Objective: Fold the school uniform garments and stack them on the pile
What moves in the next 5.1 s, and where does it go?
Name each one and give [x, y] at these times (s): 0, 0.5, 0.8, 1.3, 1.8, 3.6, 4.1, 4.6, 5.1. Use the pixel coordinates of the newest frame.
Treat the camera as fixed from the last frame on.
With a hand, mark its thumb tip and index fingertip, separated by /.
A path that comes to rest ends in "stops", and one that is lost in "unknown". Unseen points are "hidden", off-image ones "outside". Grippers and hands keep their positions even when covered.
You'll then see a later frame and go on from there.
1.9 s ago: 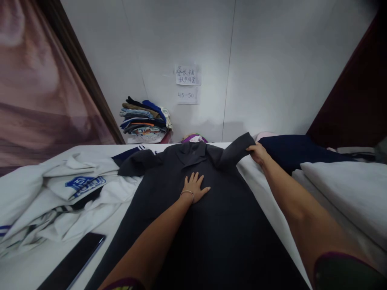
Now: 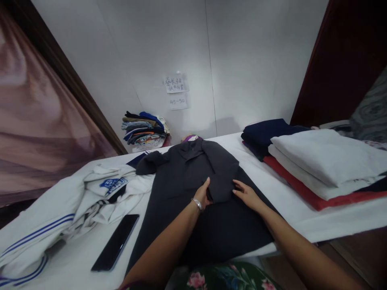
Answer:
dark gray school blazer: [200, 193] [210, 194] [207, 195] [191, 195] [185, 195] [185, 193] [184, 192] [183, 187] [183, 187]
left hand: [211, 179]/[217, 184] [209, 135]/[209, 135] [195, 107]/[195, 108] [167, 102]/[166, 104] [142, 120]/[143, 121] [202, 231]/[210, 225] [210, 233]/[211, 228] [221, 228]/[216, 228] [221, 229]/[217, 228]
right hand: [233, 190]/[232, 180] [262, 201]/[262, 189] [264, 204]/[260, 188] [228, 217]/[214, 198] [206, 225]/[191, 215] [209, 152]/[207, 152] [204, 156]/[206, 154] [202, 152]/[203, 148] [198, 153]/[201, 149]

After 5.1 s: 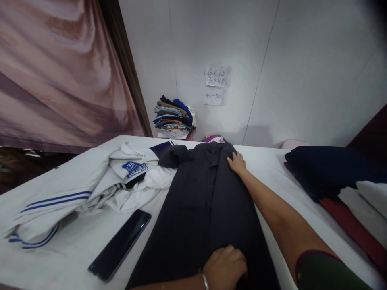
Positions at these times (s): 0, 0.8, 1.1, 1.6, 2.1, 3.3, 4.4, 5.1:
dark gray school blazer: [207, 200] [207, 212] [209, 215] [209, 217] [209, 217] [209, 217] [212, 208] [208, 190]
left hand: [248, 282]/[242, 277] outside/[246, 279] outside/[248, 282] outside outside/[253, 286] [206, 215]/[208, 213] [231, 218]/[226, 200] [230, 219]/[226, 200]
right hand: [227, 160]/[231, 155] [227, 188]/[229, 181] [235, 231]/[234, 210] outside/[242, 263] [256, 262]/[249, 235] [224, 214]/[226, 199] [245, 173]/[242, 169] [231, 151]/[232, 150]

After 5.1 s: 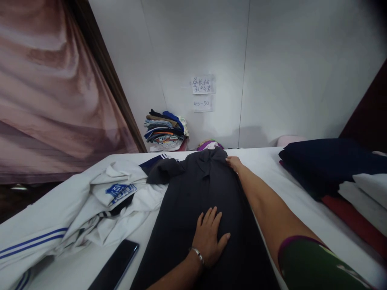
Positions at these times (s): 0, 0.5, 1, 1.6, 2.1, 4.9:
dark gray school blazer: [203, 205] [204, 209] [205, 227] [205, 227] [202, 247] [234, 244]
left hand: [229, 237]/[223, 214] [229, 236]/[222, 214] [230, 234]/[223, 214] [231, 233]/[224, 213] outside unknown
right hand: [225, 157]/[226, 156] [221, 169]/[225, 163] [221, 175]/[224, 172] [259, 219]/[259, 207] outside [216, 187]/[216, 174]

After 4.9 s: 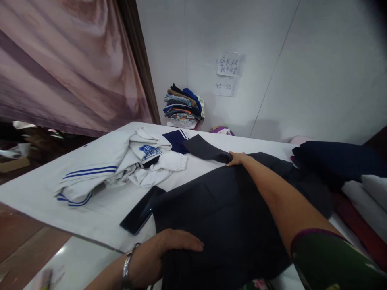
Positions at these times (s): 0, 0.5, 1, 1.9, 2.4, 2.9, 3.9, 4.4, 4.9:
dark gray school blazer: [233, 209] [236, 212] [221, 177] [225, 181] [222, 182] [228, 202] [234, 205] stops
right hand: [227, 165]/[228, 155] [234, 175]/[231, 170] [252, 139]/[252, 136] [325, 201]/[326, 203] [325, 193]/[325, 193] [348, 236]/[346, 236] [301, 227]/[300, 211] [294, 224]/[294, 208] [286, 229]/[283, 212]

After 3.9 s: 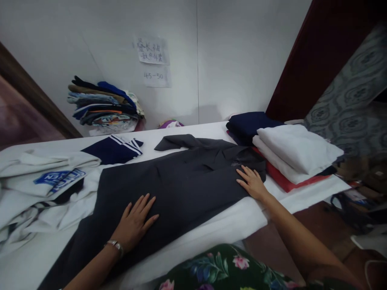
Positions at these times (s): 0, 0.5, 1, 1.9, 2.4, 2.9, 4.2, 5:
dark gray school blazer: [181, 185] [181, 185] [181, 185] [181, 185] [181, 185] [183, 191] [184, 193] [154, 208]
left hand: [155, 216]/[155, 199] [156, 216]/[156, 199] [153, 214]/[150, 200] [130, 214]/[124, 202] [163, 198]/[157, 188] [162, 198]/[157, 188] [163, 197]/[158, 187] [159, 193]/[155, 184]
right hand: [237, 180]/[236, 170] [232, 181]/[231, 170] [230, 187]/[228, 176] [222, 193]/[218, 181] [220, 185]/[217, 178] [195, 136]/[195, 139] [171, 155]/[179, 157] [221, 113]/[228, 101]

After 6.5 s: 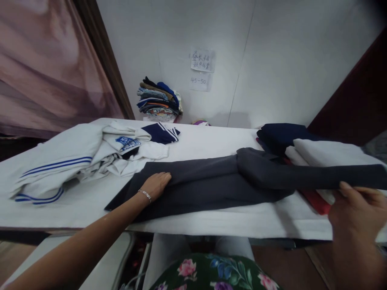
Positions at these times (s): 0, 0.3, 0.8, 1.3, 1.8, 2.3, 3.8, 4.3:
dark gray school blazer: [209, 184] [203, 182] [201, 183] [202, 182] [201, 184] [203, 184] [211, 184] [213, 182]
left hand: [162, 182]/[171, 179] [160, 184]/[171, 177] [150, 184]/[162, 175] [168, 177]/[166, 172] unknown
right hand: [339, 183]/[348, 189] [289, 174]/[289, 173] [256, 156]/[257, 160] [257, 155]/[258, 158] [251, 153]/[250, 156] [254, 169]/[254, 171] unknown

